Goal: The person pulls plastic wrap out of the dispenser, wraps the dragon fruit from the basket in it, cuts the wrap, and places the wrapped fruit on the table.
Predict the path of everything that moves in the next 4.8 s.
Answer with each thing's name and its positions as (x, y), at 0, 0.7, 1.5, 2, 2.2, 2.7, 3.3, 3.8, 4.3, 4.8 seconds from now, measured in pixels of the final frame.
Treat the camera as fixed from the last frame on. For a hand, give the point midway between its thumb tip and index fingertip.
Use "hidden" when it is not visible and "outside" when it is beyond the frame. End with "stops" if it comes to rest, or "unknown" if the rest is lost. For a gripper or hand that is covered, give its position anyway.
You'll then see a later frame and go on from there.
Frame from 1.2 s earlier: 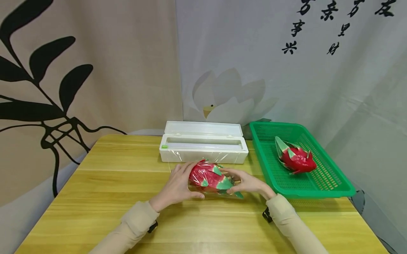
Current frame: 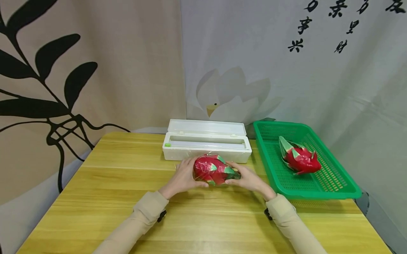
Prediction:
left hand: (201, 170) (200, 168) (192, 165) (169, 143) stops
right hand: (221, 171) (221, 169) (218, 161) (207, 150) (201, 147) (185, 143) (167, 149) (163, 152) (168, 150) (170, 149)

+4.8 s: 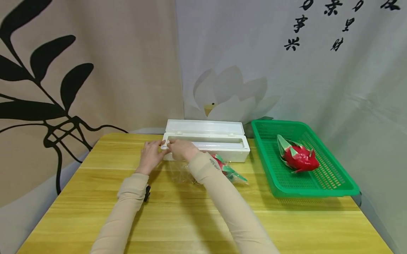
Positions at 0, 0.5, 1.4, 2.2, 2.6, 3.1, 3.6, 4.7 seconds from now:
small green slide cutter: (169, 145) (181, 146) (203, 146) (207, 147) (215, 147) (230, 147) (241, 147) hidden
right hand: (168, 149) (178, 148) (198, 147) (201, 147) (209, 147) (225, 147) (237, 146) (235, 149)

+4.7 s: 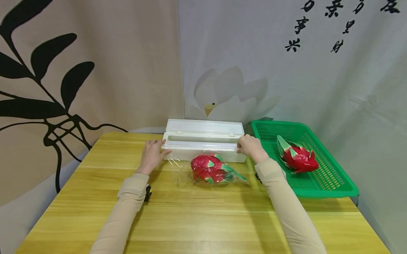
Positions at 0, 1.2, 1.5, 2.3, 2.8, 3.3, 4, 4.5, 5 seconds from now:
left hand: (165, 145) (170, 149) (172, 151) (185, 167) (186, 170) (186, 166) (185, 168) (183, 169) (181, 169)
right hand: (236, 150) (233, 149) (233, 151) (229, 164) (227, 172) (227, 170) (225, 167) stops

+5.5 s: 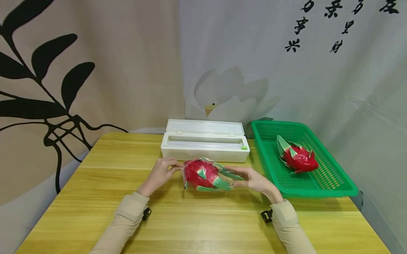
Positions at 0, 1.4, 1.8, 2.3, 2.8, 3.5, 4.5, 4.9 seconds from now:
right hand: (225, 175) (225, 172) (229, 171) (229, 167) (228, 167) (226, 169) (227, 165) (225, 162)

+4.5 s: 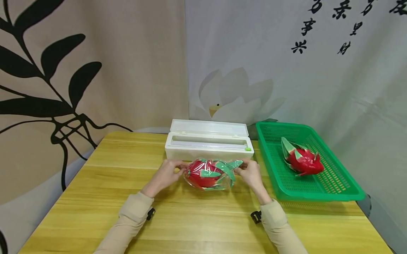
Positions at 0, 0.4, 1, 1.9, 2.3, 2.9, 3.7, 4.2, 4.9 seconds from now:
red dragon fruit: (208, 174) (207, 173) (207, 174) (208, 177) (208, 177) (208, 177) (209, 178) (209, 177) (199, 177)
left hand: (184, 169) (184, 167) (193, 172) (192, 169) (193, 168) (195, 166) (218, 178) (218, 178) (208, 178)
right hand: (231, 166) (229, 162) (221, 170) (224, 173) (225, 174) (223, 171) (247, 157) (261, 160) (261, 160)

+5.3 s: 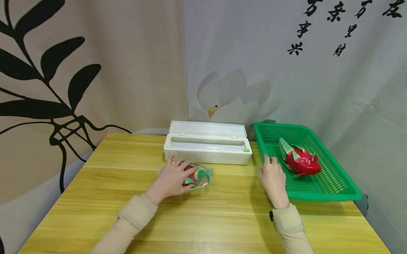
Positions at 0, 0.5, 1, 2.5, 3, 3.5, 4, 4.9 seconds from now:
red dragon fruit: (184, 176) (161, 173) (139, 171) (113, 166) stops
clear plastic wrap sheet: (186, 176) (162, 173) (141, 171) (113, 166) stops
left hand: (192, 177) (170, 173) (148, 170) (123, 160) (124, 158) (134, 155) (166, 144) (176, 146)
right hand: (259, 160) (259, 161) (259, 161) (259, 161) (259, 161) (257, 157) (235, 142) (231, 149)

